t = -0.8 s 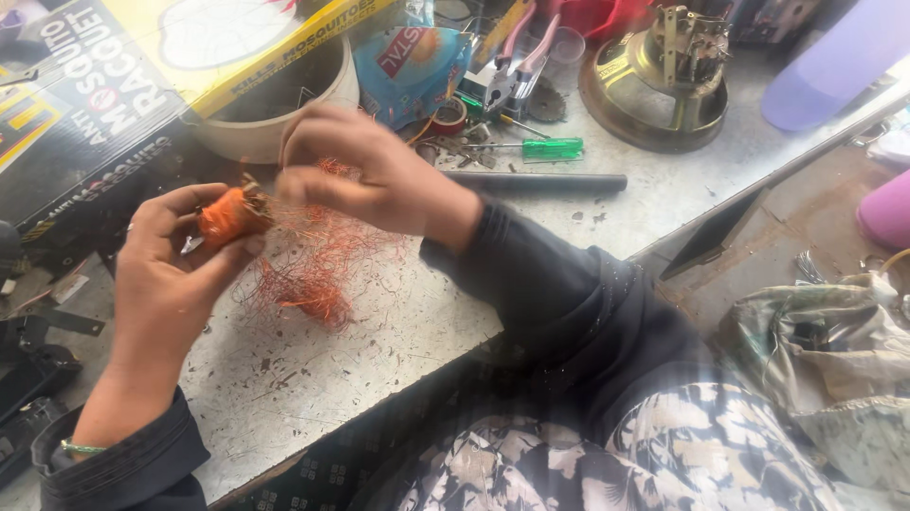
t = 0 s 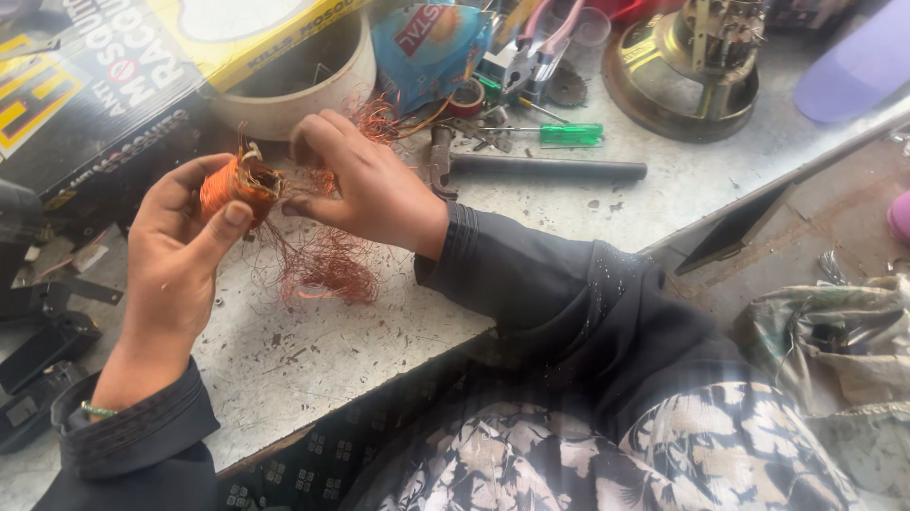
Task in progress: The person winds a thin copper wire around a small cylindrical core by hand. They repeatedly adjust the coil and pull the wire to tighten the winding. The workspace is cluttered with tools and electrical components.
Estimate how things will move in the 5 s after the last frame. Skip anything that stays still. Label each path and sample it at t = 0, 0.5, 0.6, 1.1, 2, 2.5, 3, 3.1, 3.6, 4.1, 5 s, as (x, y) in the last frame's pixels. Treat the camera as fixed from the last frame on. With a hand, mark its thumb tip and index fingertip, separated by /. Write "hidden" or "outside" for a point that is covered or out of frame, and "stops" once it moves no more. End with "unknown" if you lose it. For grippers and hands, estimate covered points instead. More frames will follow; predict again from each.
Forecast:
small copper-wound coil core: (239, 189) (256, 187) (252, 188) (254, 190) (269, 205) (275, 211) (243, 190) (219, 186) (256, 206) (257, 204) (244, 196)
tangle of thin copper wire: (327, 258) (318, 257) (317, 258) (320, 256) (328, 258) (340, 264) (328, 257) (297, 265) (327, 271) stops
left hand: (240, 205)/(227, 159) (269, 206)/(236, 161) (264, 202)/(237, 161) (277, 219)/(236, 155) (292, 238)/(252, 159) (295, 249)/(264, 183) (239, 197)/(234, 174) (203, 182)/(220, 165) (261, 234)/(239, 175) (263, 241)/(244, 173) (239, 219)/(233, 169)
right hand: (289, 207)/(299, 158) (294, 202)/(308, 178) (295, 206)/(310, 184) (306, 203)/(301, 181) (307, 189)/(300, 177) (307, 183)/(304, 165) (305, 154)/(294, 147) (313, 169)/(300, 165) (342, 164)/(290, 151) (308, 180)/(296, 163) (321, 162)/(319, 150)

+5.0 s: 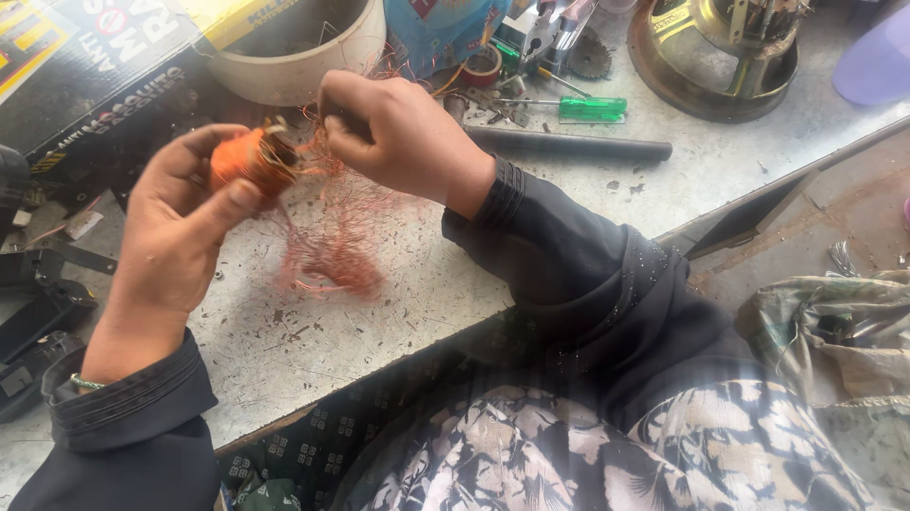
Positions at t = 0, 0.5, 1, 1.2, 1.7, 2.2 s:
small copper-wound coil core: (253, 163) (267, 168) (272, 166) (267, 169) (262, 165) (241, 162)
tangle of thin copper wire: (333, 250) (338, 245) (342, 243) (340, 241) (340, 239) (348, 209)
left hand: (248, 187)/(242, 133) (271, 201)/(251, 136) (282, 204)/(252, 136) (297, 207)/(260, 136) (280, 185)/(257, 133) (223, 160)/(234, 135)
right hand: (335, 131)/(333, 118) (317, 167)/(299, 131) (322, 138)/(317, 120) (314, 142)/(313, 125) (305, 144)/(304, 125) (319, 166)/(291, 70)

